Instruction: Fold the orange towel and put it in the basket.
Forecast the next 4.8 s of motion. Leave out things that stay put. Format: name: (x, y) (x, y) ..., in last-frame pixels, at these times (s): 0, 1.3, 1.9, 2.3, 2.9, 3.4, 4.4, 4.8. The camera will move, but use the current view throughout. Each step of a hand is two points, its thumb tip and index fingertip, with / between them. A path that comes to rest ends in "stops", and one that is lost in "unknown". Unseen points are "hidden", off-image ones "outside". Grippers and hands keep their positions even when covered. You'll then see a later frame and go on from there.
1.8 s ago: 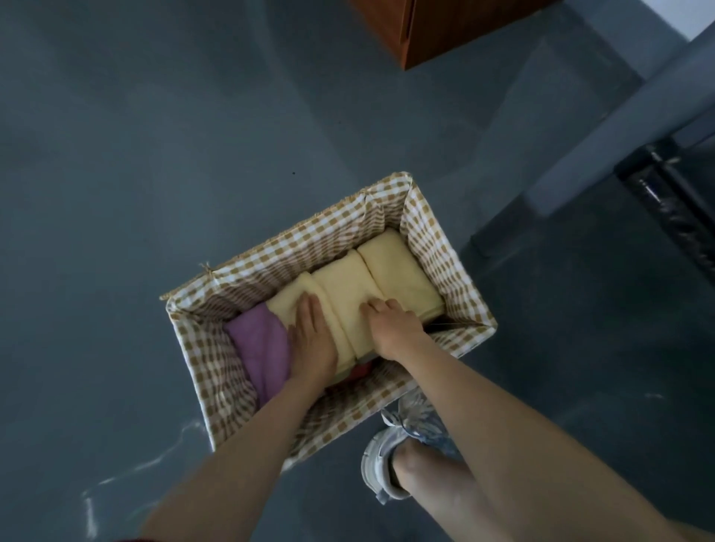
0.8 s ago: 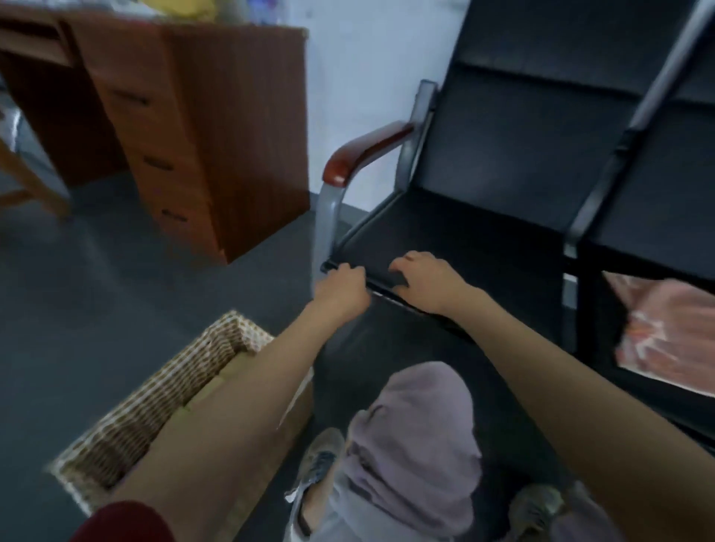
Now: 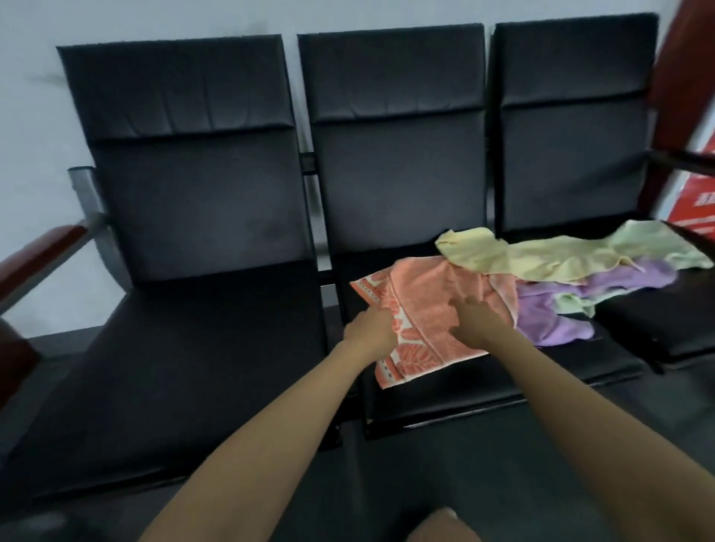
orange leaf-patterned towel: (430, 313) (422, 289) (294, 329) (235, 400) (274, 425) (227, 432) (242, 445) (238, 447)
left hand: (391, 330)/(391, 328) (384, 272)/(386, 278) (234, 309)/(240, 307) (187, 388)/(185, 390) (197, 377)/(199, 393) (119, 361)/(114, 343) (156, 406)/(164, 401) (184, 450)/(174, 403)
right hand: (453, 327)/(451, 299) (459, 272)/(460, 274) (266, 239)/(267, 242) (235, 368)/(239, 343) (279, 386)/(293, 351) (277, 322)/(276, 315) (283, 374)/(274, 355) (259, 427)/(269, 375)

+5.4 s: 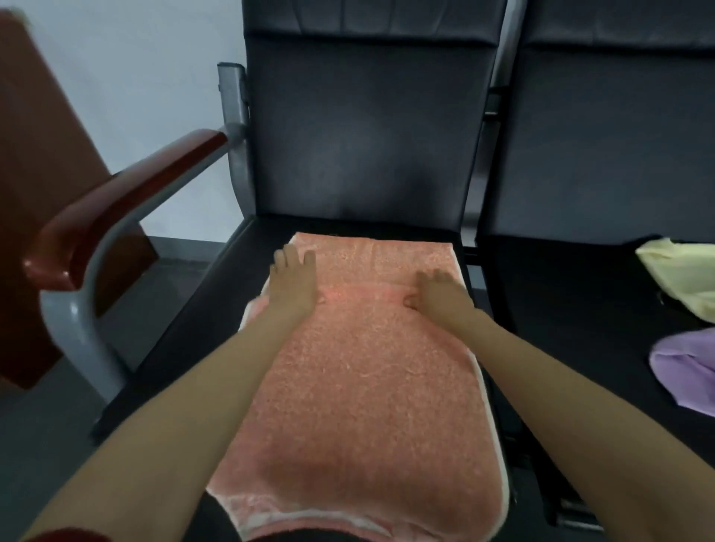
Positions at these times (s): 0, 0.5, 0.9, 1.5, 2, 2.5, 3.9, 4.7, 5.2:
orange leaf-patterned towel: (366, 386) (362, 380) (360, 368) (362, 361) (359, 315) (361, 303) (394, 489) (378, 372) (377, 379)
left hand: (318, 296)/(311, 255) (332, 376)/(332, 321) (310, 318)/(308, 276) (326, 365)/(321, 319) (308, 379)/(305, 346) (288, 372)/(287, 371) (259, 402)/(279, 404) (312, 258)/(319, 261) (319, 276)/(319, 263)
right hand: (407, 301)/(420, 276) (397, 362)/(394, 314) (421, 326)/(421, 282) (408, 379)/(404, 322) (419, 358)/(412, 348) (449, 352)/(446, 352) (567, 385)/(531, 367) (443, 266)/(441, 269) (439, 276)/(438, 273)

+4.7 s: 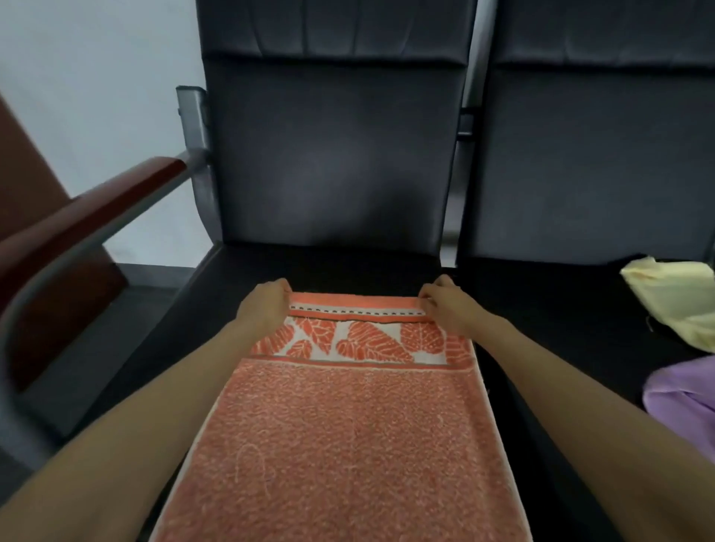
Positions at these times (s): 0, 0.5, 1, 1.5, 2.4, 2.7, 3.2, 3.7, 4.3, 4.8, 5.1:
orange leaf-patterned towel: (352, 419) (351, 428) (352, 483) (351, 524) (349, 491) (352, 526) outside outside (387, 379) (343, 456) outside
left hand: (278, 293)/(287, 295) (286, 313)/(287, 297) (252, 368)/(255, 366) (223, 373)/(229, 380) (246, 398)/(252, 373) (235, 428)/(226, 420) (186, 443)/(164, 461) outside outside/(28, 100) (165, 421)/(158, 441) (169, 457)/(167, 467)
right hand: (420, 297)/(419, 300) (416, 308)/(415, 305) (436, 370)/(442, 359) (449, 375)/(463, 378) (433, 381)/(426, 366) (456, 401)/(452, 391) (576, 405)/(571, 408) unknown

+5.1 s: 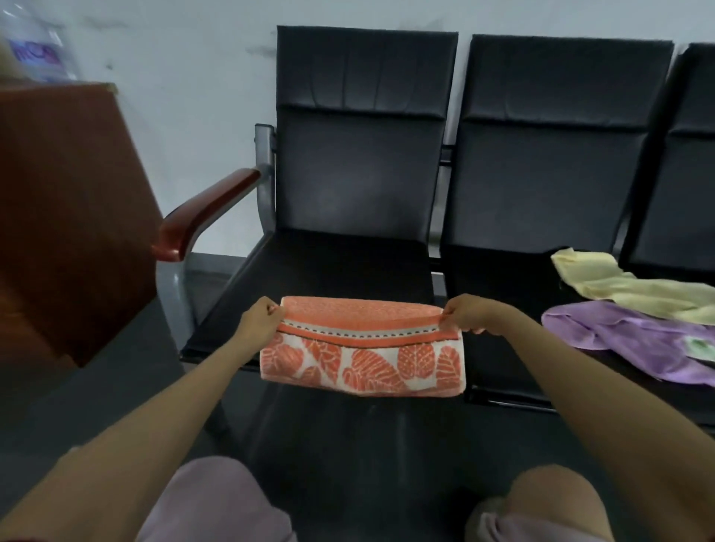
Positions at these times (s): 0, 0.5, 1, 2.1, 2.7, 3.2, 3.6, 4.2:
orange leaf-patterned towel: (363, 349) (363, 338) (359, 337) (347, 330) (347, 335) (355, 333) (349, 332) (349, 336)
left hand: (281, 306)/(277, 315) (303, 282)/(298, 285) (347, 319)/(338, 302) (293, 277)/(303, 265) (364, 306)/(368, 288) (354, 311)/(348, 295) (350, 325)/(346, 305) (319, 316)/(297, 314)
right hand: (443, 328)/(444, 328) (433, 298)/(433, 299) (370, 324)/(374, 307) (351, 329)/(352, 311) (380, 340)/(374, 333) (396, 317)/(378, 326) (357, 305)/(355, 292) (367, 322)/(384, 302)

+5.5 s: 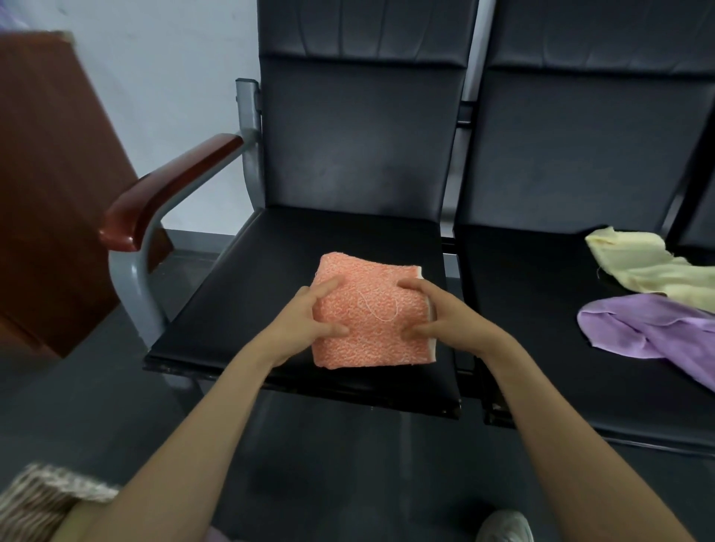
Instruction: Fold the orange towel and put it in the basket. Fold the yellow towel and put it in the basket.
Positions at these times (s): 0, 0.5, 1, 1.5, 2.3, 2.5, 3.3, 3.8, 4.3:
orange leaf-patterned towel: (372, 313) (376, 295) (384, 284) (346, 286) outside outside (48, 540) outside outside
left hand: (352, 331)/(347, 275) (339, 303)/(337, 269) (356, 281)/(342, 256) (303, 260)/(282, 255) outside outside (57, 539)/(56, 514) outside/(63, 523) (142, 433)/(152, 410)
right hand: (403, 337)/(395, 284) (408, 300)/(410, 269) (433, 278)/(425, 262) (406, 257)/(411, 235) (88, 510)/(50, 490) outside outside/(95, 541) outside/(93, 539) (180, 404)/(189, 378)

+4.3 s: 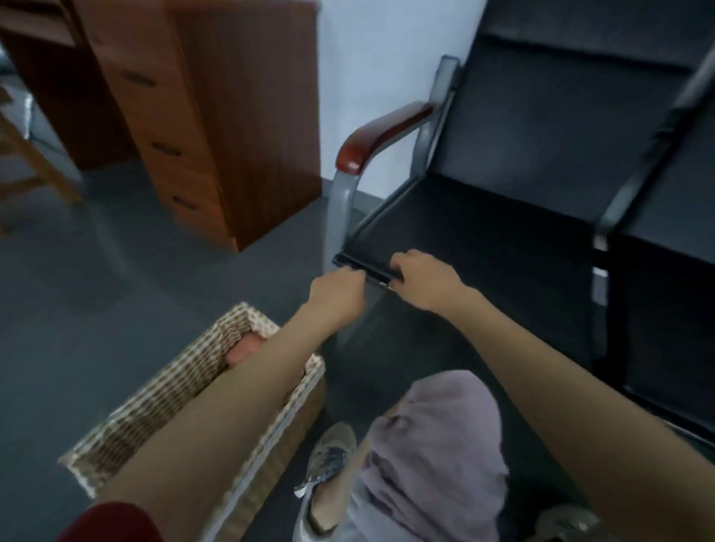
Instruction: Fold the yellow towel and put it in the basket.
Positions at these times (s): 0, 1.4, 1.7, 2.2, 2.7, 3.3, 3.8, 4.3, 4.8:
yellow towel: outside outside outside outside outside outside outside (551, 268) (529, 290)
left hand: (358, 290)/(359, 281) outside outside outside outside outside (696, 157)/(691, 177) (479, 219)/(471, 218) (486, 273)/(471, 266)
right hand: (391, 278)/(392, 267) outside outside outside outside outside outside (540, 194)/(554, 153) (547, 282)/(541, 287)

